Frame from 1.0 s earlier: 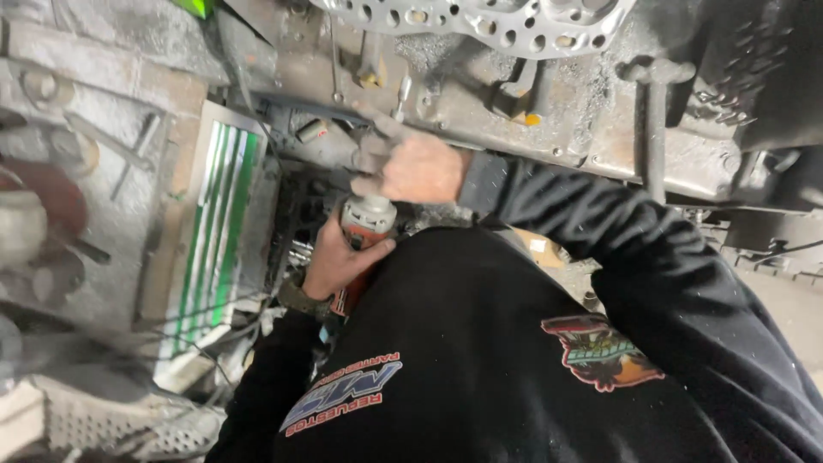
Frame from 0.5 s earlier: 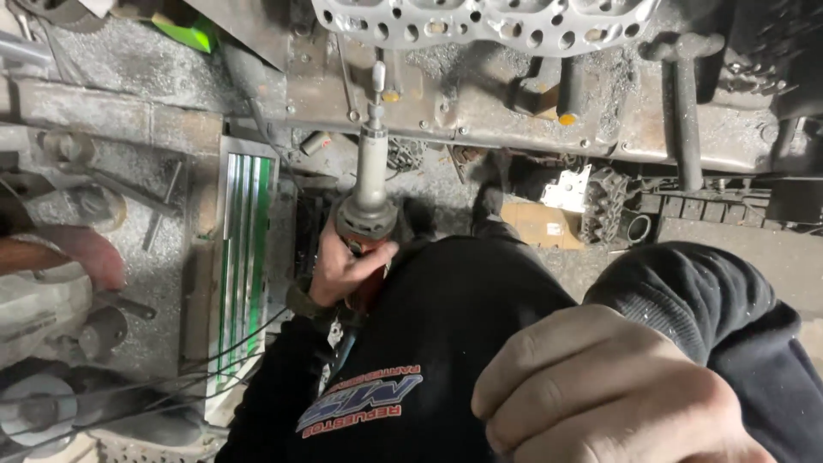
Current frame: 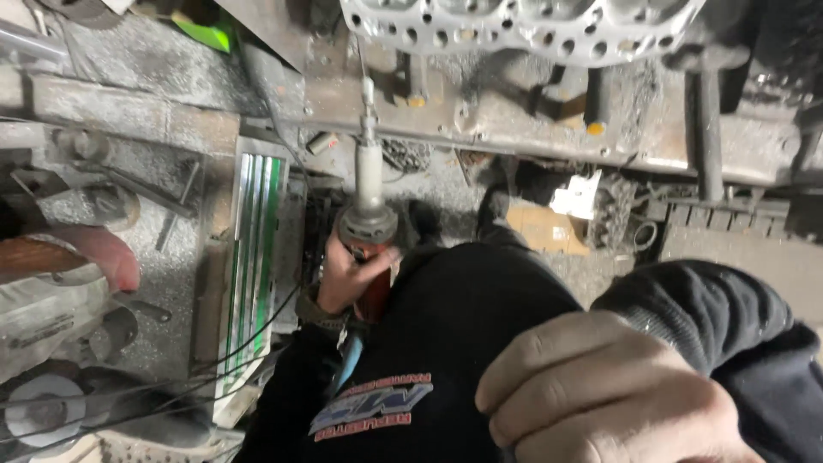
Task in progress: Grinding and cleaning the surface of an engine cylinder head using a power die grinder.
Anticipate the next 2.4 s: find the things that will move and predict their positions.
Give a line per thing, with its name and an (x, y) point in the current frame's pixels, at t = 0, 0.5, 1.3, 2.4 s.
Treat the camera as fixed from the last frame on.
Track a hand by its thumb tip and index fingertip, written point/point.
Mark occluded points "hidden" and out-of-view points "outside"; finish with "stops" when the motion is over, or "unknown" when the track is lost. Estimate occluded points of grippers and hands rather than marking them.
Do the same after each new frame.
red and grey die grinder: (368, 231) (338, 167) (337, 55) (326, 79)
left hand: (391, 251)/(373, 210) (371, 184)/(355, 162) (367, 88)/(308, 39) (529, 175)/(555, 101)
right hand: outside (457, 251)/(500, 237) (511, 154)/(523, 146) (805, 66)/(689, 63)

